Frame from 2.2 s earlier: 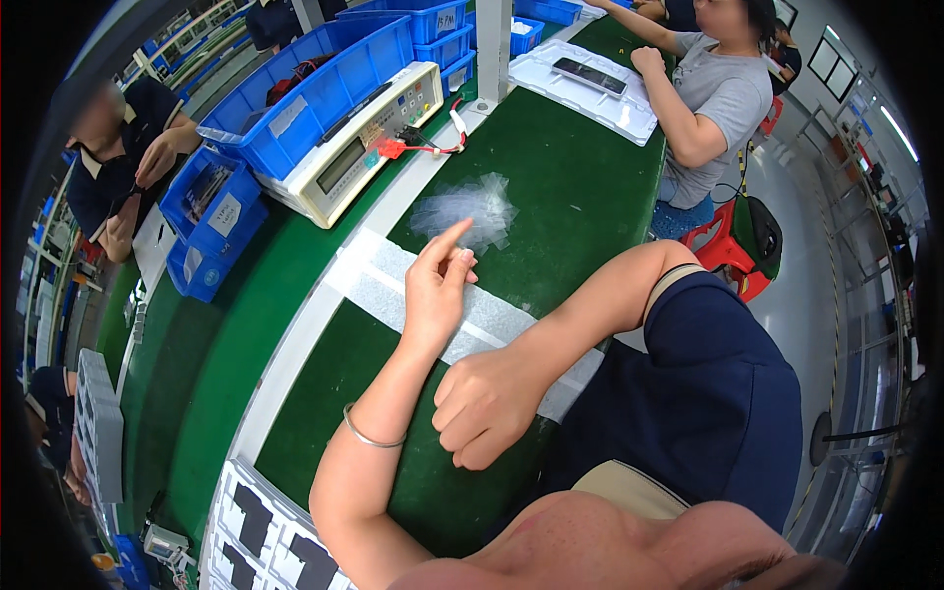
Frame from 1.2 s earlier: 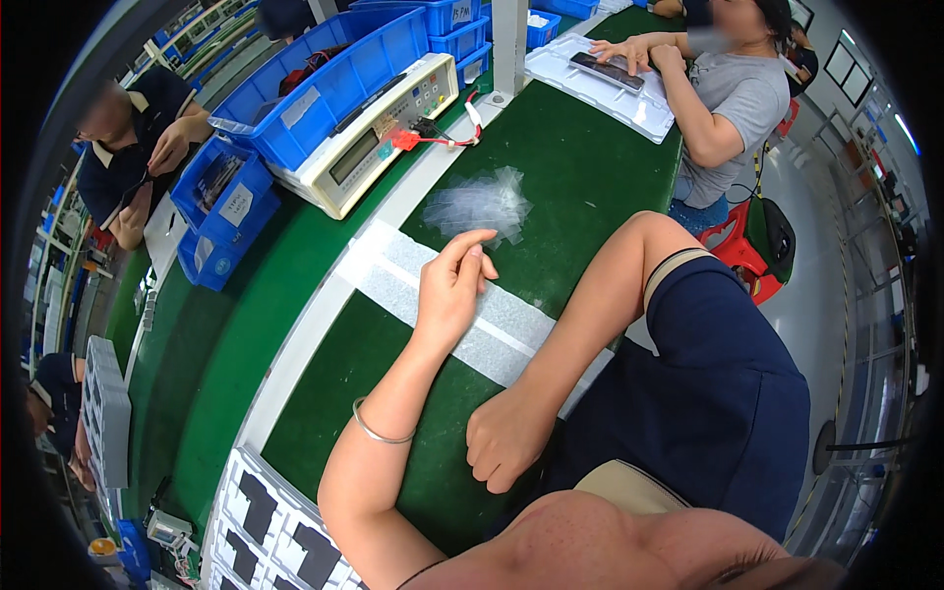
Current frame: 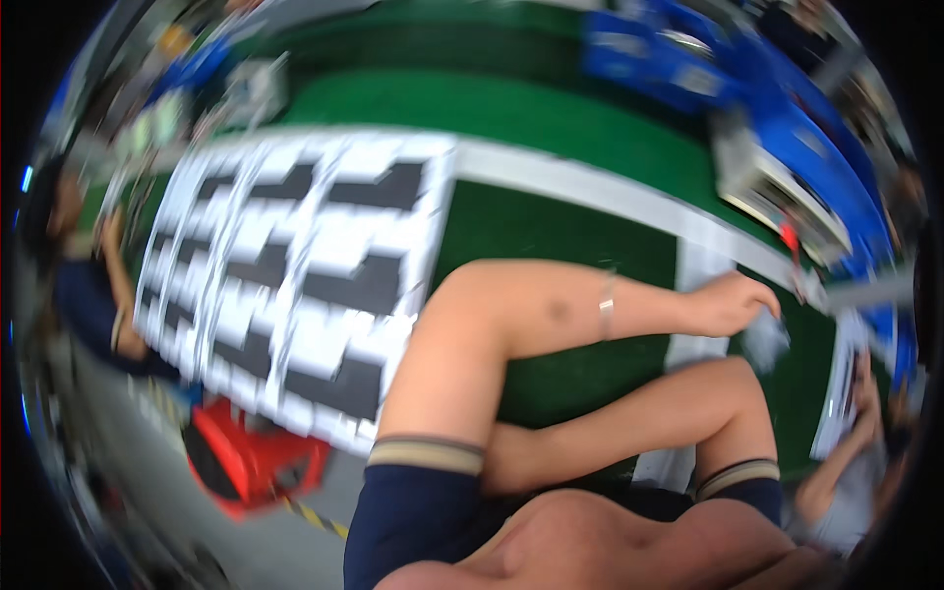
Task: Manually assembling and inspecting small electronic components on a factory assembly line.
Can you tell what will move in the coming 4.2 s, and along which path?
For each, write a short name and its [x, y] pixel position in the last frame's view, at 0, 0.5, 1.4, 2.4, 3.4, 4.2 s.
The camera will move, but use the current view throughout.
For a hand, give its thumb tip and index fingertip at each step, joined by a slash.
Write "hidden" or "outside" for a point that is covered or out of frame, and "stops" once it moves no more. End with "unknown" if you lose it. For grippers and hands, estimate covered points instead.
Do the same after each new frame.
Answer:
left hand: [755, 310]/[765, 316] [750, 314]/[762, 316] [751, 309]/[750, 312] [742, 350]/[742, 353] [731, 359]/[715, 358] [721, 353]/[732, 359]
right hand: [459, 485]/[444, 476] [449, 477]/[420, 458] [497, 530]/[489, 530] [485, 519]/[486, 515] [522, 509]/[537, 494] [524, 508]/[534, 493]

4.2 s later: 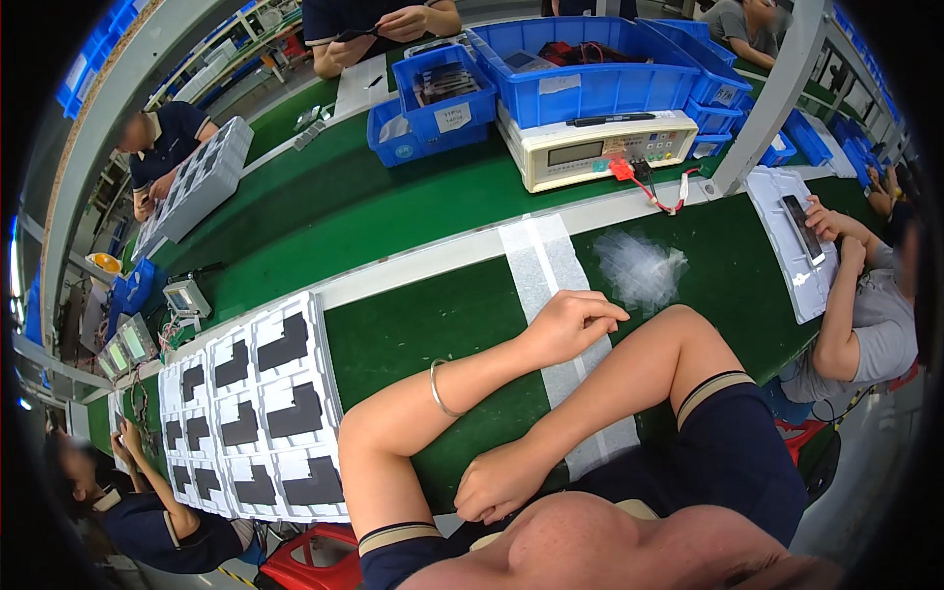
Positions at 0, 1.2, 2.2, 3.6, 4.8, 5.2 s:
left hand: [606, 320]/[622, 317] [617, 331]/[619, 326] [612, 321]/[619, 322] [620, 337]/[637, 322] [614, 319]/[616, 318] [616, 322]/[614, 323]
right hand: [491, 523]/[489, 509] [470, 519]/[476, 504] [458, 519]/[458, 514] [449, 522]/[438, 516] [511, 332]/[509, 309] [575, 199]/[562, 137]

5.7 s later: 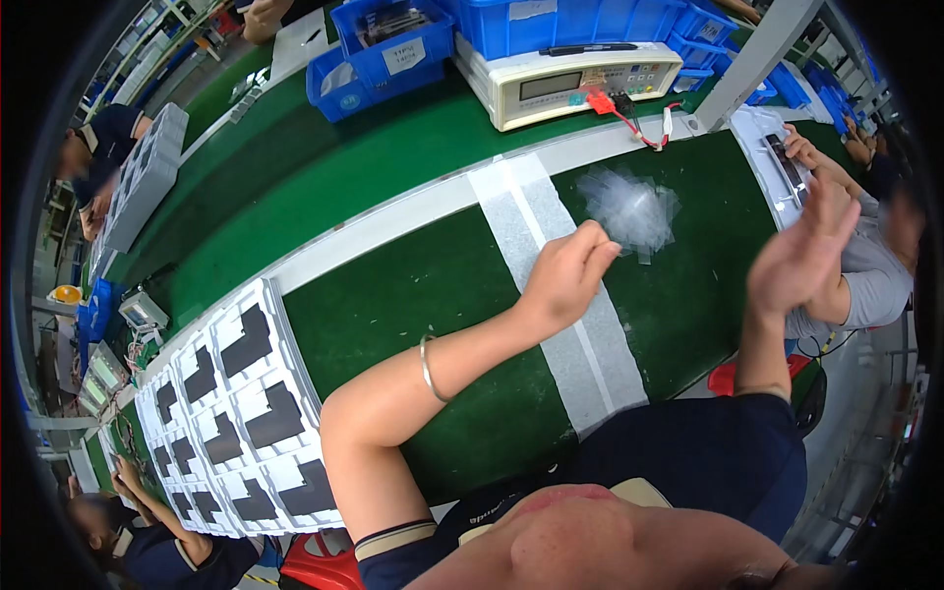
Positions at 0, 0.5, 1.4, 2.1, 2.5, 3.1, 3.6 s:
small clear plastic film strip: hidden [626, 252] [616, 260] [609, 243] [611, 248] [602, 250] [605, 255]
left hand: [616, 250]/[603, 266] [618, 251]/[616, 262] [614, 263]/[620, 257] [606, 240]/[610, 244] [609, 248]/[608, 244] [601, 251]/[600, 249] [603, 240]/[609, 266]
right hand: [811, 236]/[827, 191] [623, 263]/[635, 241] [625, 268]/[628, 256] [617, 250]/[622, 242] [622, 252]/[627, 245] [614, 258]/[620, 252] [619, 262]/[620, 251]

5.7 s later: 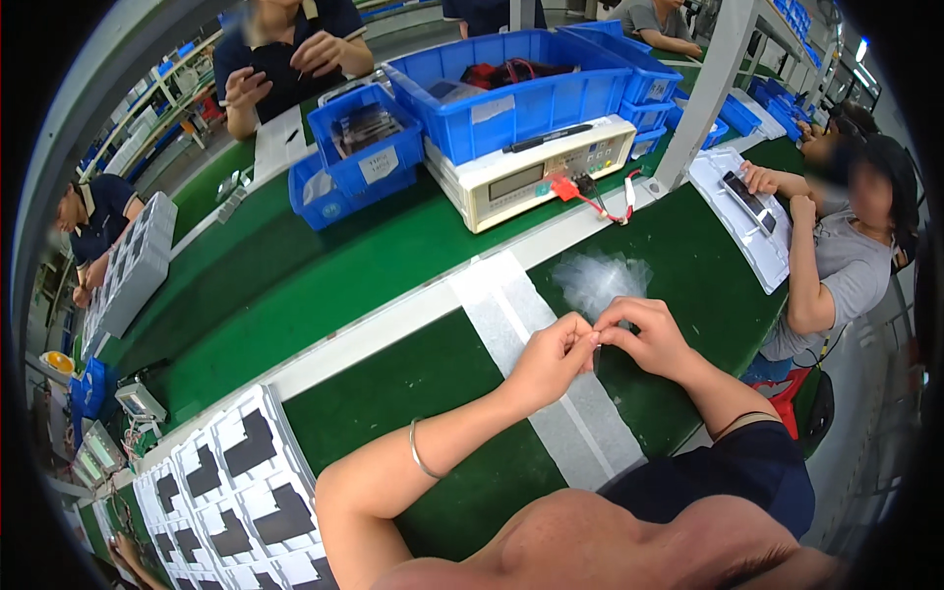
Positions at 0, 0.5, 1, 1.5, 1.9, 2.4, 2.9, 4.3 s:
left hand: [598, 337]/[594, 348] [580, 338]/[586, 349] [586, 337]/[578, 347] [585, 338]/[585, 347] [590, 339]/[583, 350] [585, 325]/[589, 336] [588, 332]/[579, 335] [585, 327]/[587, 337]

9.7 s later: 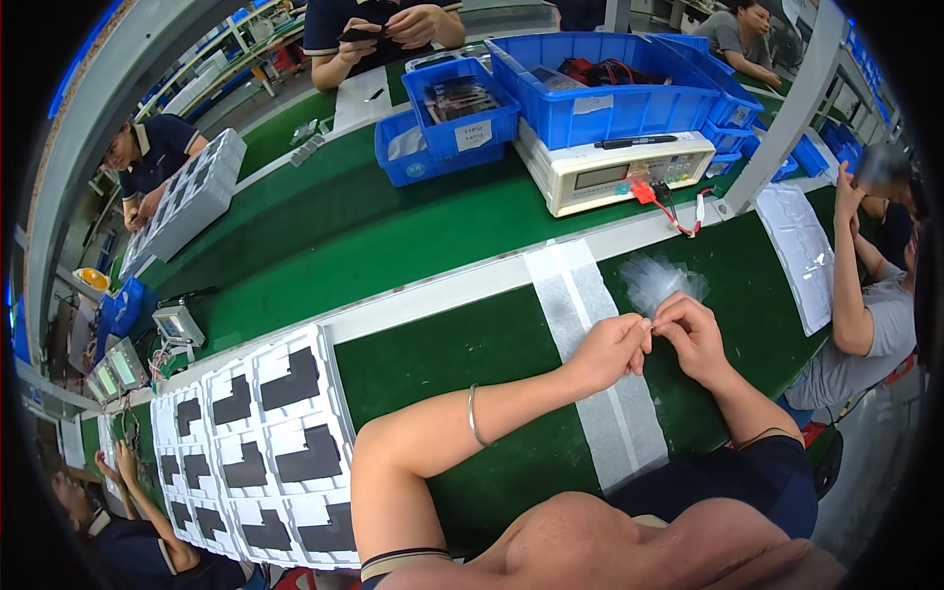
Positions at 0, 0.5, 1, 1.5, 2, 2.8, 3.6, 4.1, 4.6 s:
small clear plastic film strip: [651, 326] [651, 320] [636, 330] [648, 342] [649, 331] [649, 325] [641, 325] [654, 327] [668, 317]
left hand: [646, 321]/[642, 352] [641, 325]/[636, 336] [635, 330]/[629, 344] [646, 339]/[641, 371] [645, 340]/[639, 349] [641, 330]/[648, 327] [646, 331]/[648, 332] [646, 330]/[648, 327] [661, 326]/[661, 322]
right hand: [658, 328]/[661, 326] [648, 321]/[650, 313] [645, 329]/[650, 323] [653, 345]/[661, 343] [652, 336]/[656, 330] [655, 326]/[652, 315] [641, 340]/[636, 310] [640, 333]/[640, 312] [657, 327]/[658, 307]

